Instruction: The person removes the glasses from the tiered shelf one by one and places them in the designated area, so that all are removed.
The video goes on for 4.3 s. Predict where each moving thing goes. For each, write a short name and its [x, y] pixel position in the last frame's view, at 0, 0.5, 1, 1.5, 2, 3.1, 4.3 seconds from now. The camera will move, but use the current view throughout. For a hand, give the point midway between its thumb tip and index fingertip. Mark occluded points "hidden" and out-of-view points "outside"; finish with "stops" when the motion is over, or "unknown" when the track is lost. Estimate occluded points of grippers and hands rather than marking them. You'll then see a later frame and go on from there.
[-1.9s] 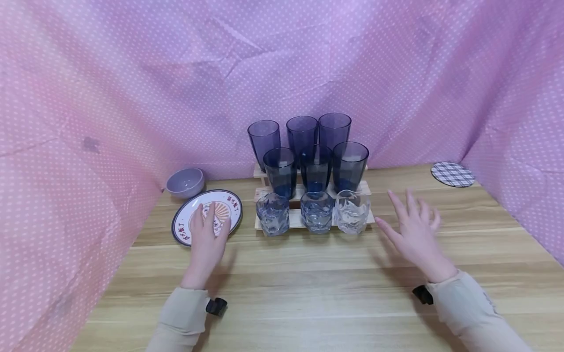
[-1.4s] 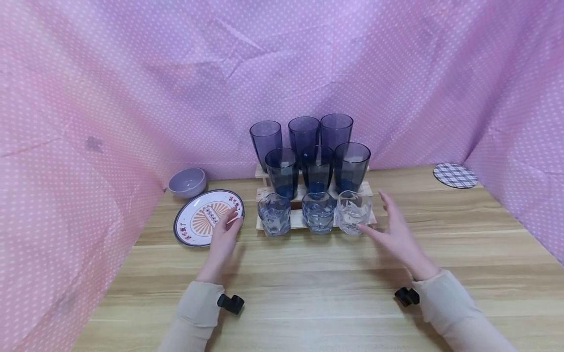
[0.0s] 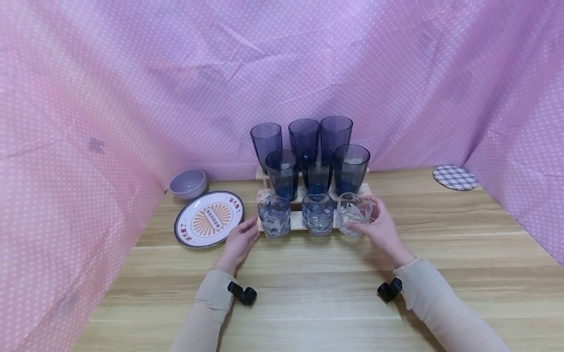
short clear glass: [353, 214] [355, 214] [369, 210] [394, 207] [413, 201] [430, 194] [427, 186]
right hand: [355, 212] [356, 213] [373, 207] [399, 199] [415, 194] [436, 189] [438, 181]

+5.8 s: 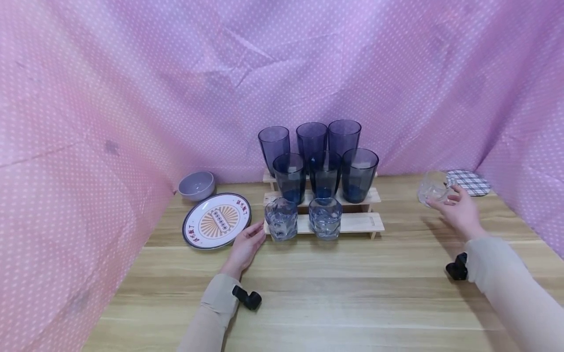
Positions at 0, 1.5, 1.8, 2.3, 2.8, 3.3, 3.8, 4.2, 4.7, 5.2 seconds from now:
right hand: [444, 192] [377, 211] [362, 216] [348, 222] [339, 220] [332, 215] [329, 213] [327, 213] [326, 214] [325, 219]

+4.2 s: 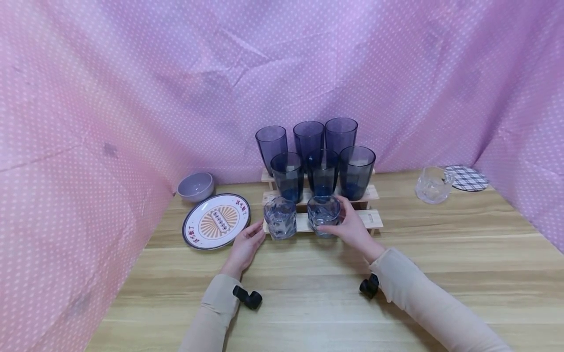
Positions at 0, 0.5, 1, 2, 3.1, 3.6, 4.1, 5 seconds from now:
short gray faceted glass: [323, 216] [324, 217] [325, 221] [331, 222] [365, 225] [387, 221] [403, 214] [408, 198]
right hand: [326, 211] [325, 212] [324, 217] [328, 220] [363, 225] [389, 221] [406, 211] [409, 193]

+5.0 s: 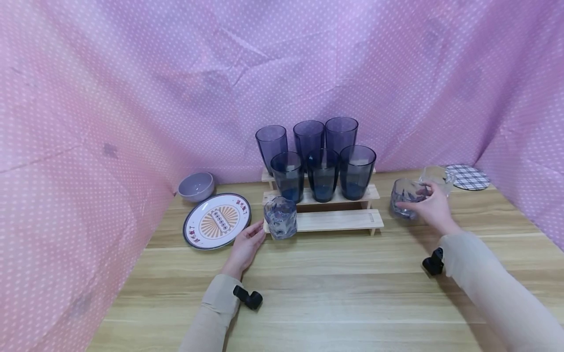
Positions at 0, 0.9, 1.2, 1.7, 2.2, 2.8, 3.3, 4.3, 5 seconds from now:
right hand: [410, 193] [411, 190] [413, 191] [414, 187] [413, 184] [411, 182] [413, 184] [393, 202] [347, 217]

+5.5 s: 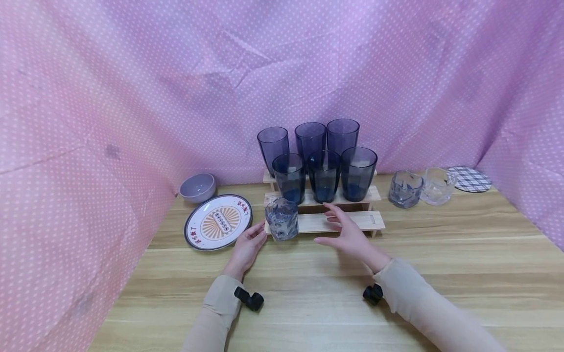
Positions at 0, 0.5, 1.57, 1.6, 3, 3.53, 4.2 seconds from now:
short blue-gray faceted glass: [282, 219] [282, 219] [282, 218] [282, 218] [283, 221] [291, 222] [319, 223]
right hand: [319, 221] [299, 218] [282, 218] [282, 218] [283, 219] [292, 220] [320, 221]

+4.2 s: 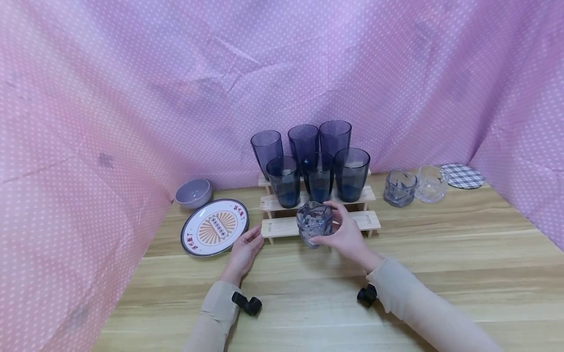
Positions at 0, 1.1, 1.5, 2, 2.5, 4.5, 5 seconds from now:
short blue-gray faceted glass: [315, 224] [379, 217] [413, 218] [448, 212] [470, 205] hidden [501, 199]
right hand: [316, 222] [385, 216] [421, 215] [457, 207] [479, 199] unknown

